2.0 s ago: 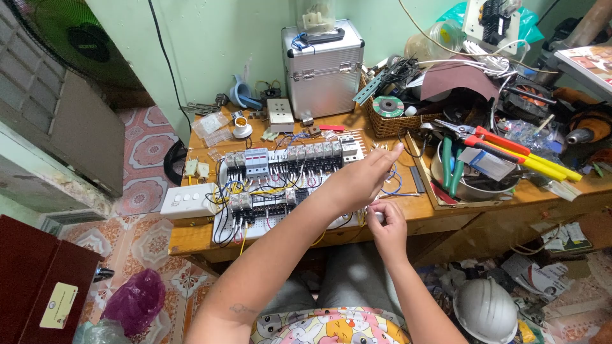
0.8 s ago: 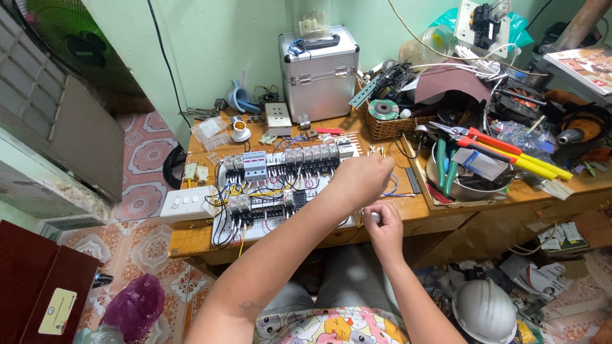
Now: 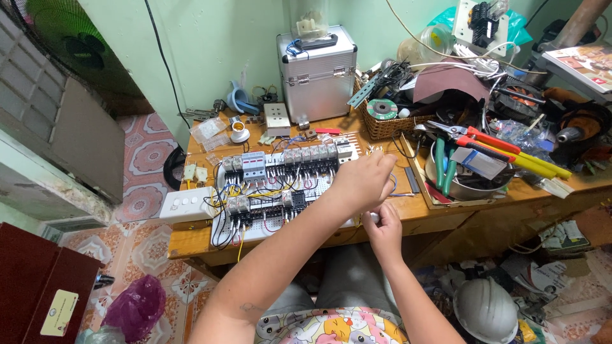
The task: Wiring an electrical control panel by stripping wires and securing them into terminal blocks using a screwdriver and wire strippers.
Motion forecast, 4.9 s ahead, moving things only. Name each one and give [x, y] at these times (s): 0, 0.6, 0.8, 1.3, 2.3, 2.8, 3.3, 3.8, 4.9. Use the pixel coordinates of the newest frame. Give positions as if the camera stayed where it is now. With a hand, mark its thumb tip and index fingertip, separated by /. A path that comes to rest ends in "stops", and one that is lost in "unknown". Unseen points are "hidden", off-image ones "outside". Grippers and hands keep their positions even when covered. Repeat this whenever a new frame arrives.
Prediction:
short yellow wire: [359, 218] [359, 218] [360, 219] [360, 223] [359, 229] [359, 230] [362, 222] stops
left hand: [389, 179]/[389, 164] [381, 178]/[376, 155] [380, 177]/[373, 168] [377, 181]/[375, 167] [379, 180]/[384, 163] [380, 191]/[386, 171] [379, 187]/[389, 167] [383, 176]/[375, 163] [384, 178]/[387, 158]
right hand: [365, 211]/[367, 214] [365, 213]/[366, 215] [365, 214]/[366, 216] [366, 228]/[371, 229] [363, 237]/[365, 237] [364, 238]/[364, 238] [366, 211]/[379, 197] [362, 217]/[363, 217] [364, 218]/[364, 218]

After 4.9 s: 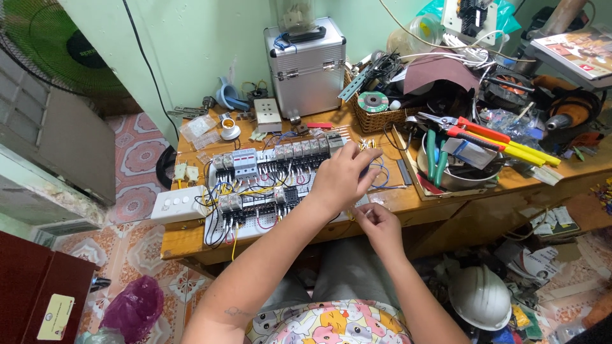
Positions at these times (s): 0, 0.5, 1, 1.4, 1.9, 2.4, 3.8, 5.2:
blue and orange screwdriver: [363, 174] [364, 174] [366, 168] [368, 165] [354, 161] [352, 163] hidden hidden
left hand: [375, 171]/[378, 151] [378, 172]/[379, 148] [375, 170]/[382, 147] [377, 172]/[380, 146] [365, 168]/[364, 143] [363, 169]/[363, 147] [372, 170]/[367, 161] [368, 172]/[365, 163]
right hand: [357, 212]/[357, 212] [361, 203]/[367, 193] [362, 182]/[359, 169] [359, 181]/[361, 171] [355, 208]/[358, 209] stops

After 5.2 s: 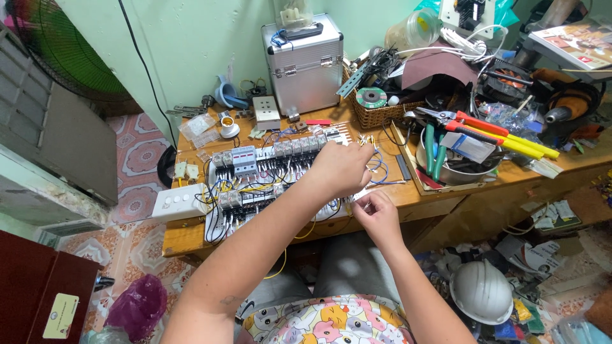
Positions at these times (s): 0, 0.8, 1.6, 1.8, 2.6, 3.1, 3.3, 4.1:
left hand: [366, 168]/[363, 159] [365, 170]/[365, 158] [367, 164]/[362, 157] [365, 168]/[374, 146] [361, 174]/[365, 150] [358, 160]/[358, 163] [368, 165]/[366, 151] [363, 176]/[369, 146]
right hand: [352, 205]/[357, 207] [354, 192]/[360, 179] [348, 185]/[351, 182] [347, 180]/[357, 175] [344, 191]/[352, 189] [347, 186]/[345, 185] [350, 187]/[348, 185] [351, 187]/[352, 186]

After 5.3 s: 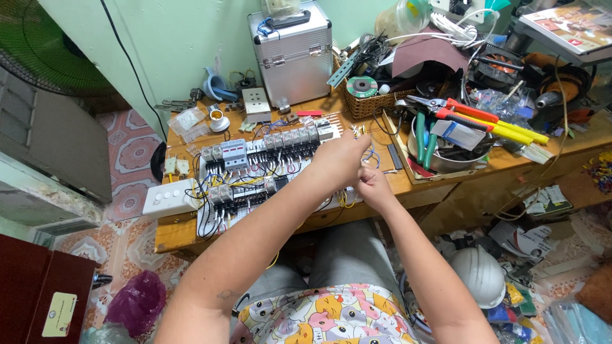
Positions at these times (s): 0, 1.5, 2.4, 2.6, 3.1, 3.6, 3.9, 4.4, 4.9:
blue and orange screwdriver: hidden hidden hidden hidden [310, 231] [303, 230] [304, 232] [301, 247] [312, 253]
left hand: [360, 172]/[361, 149] [347, 162]/[353, 150] [355, 164]/[353, 152] [351, 158]/[350, 146] [317, 238]/[315, 214] [317, 229]/[318, 218] [319, 232]/[318, 224] [317, 244]/[312, 242] [318, 257]/[324, 256]
right hand: [346, 179]/[347, 183] [346, 192]/[343, 193] [343, 193]/[341, 196] [343, 193]/[346, 195] [349, 212]/[341, 208] [327, 214]/[330, 211] [325, 225]/[326, 218] [327, 241]/[328, 237] [323, 252]/[323, 248]

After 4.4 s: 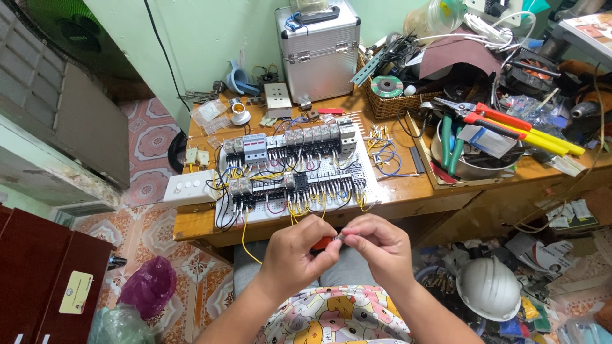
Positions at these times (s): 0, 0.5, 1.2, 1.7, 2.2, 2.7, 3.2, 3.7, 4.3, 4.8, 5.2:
blue and orange screwdriver: [320, 245] [330, 252] [326, 282] [302, 208] [393, 166] [399, 167] [405, 168] [336, 190] hidden hidden hidden
left hand: [338, 243]/[332, 241] [336, 256]/[342, 255] [331, 262]/[334, 264] [310, 214]/[303, 190] [395, 175]/[400, 156] [397, 181]/[401, 167] [409, 177]/[407, 166] [342, 201]/[324, 194] [325, 211]/[333, 205] [328, 198]/[332, 202] [328, 203]/[331, 198]
right hand: [346, 240]/[348, 236] [342, 251]/[342, 247] [333, 243]/[327, 253] [339, 223]/[336, 216] [404, 162]/[399, 154] [380, 139]/[367, 121] [409, 113]/[390, 77] [398, 170]/[388, 148] [329, 199]/[319, 190] [331, 177]/[317, 191] [327, 183]/[317, 198]

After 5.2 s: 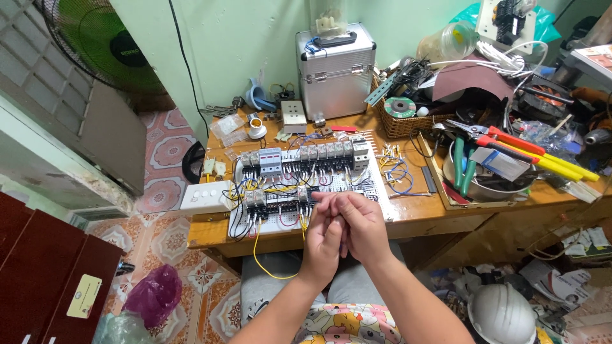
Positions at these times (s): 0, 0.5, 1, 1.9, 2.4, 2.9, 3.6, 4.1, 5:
blue and orange screwdriver: hidden [327, 199] [355, 174] hidden hidden hidden [378, 174] [375, 165] [341, 185]
red-handled wire strippers: [488, 137] [488, 137] [488, 137] [488, 137] [488, 137] [488, 137] [488, 137] [486, 131] [399, 168]
left hand: [339, 218]/[342, 213] [327, 210]/[321, 190] [354, 171]/[352, 151] [391, 176]/[403, 161] [395, 180]/[404, 154] [393, 171]/[384, 164] [386, 178]/[389, 160] [387, 169]/[385, 150] [339, 192]/[330, 190]
right hand: [339, 198]/[329, 213] [371, 181]/[362, 183] [372, 207]/[377, 212] [374, 210]/[376, 216] [374, 209]/[377, 215] [372, 209]/[375, 216] [516, 138]/[511, 128] [478, 144]/[495, 126] [396, 171]/[401, 165]

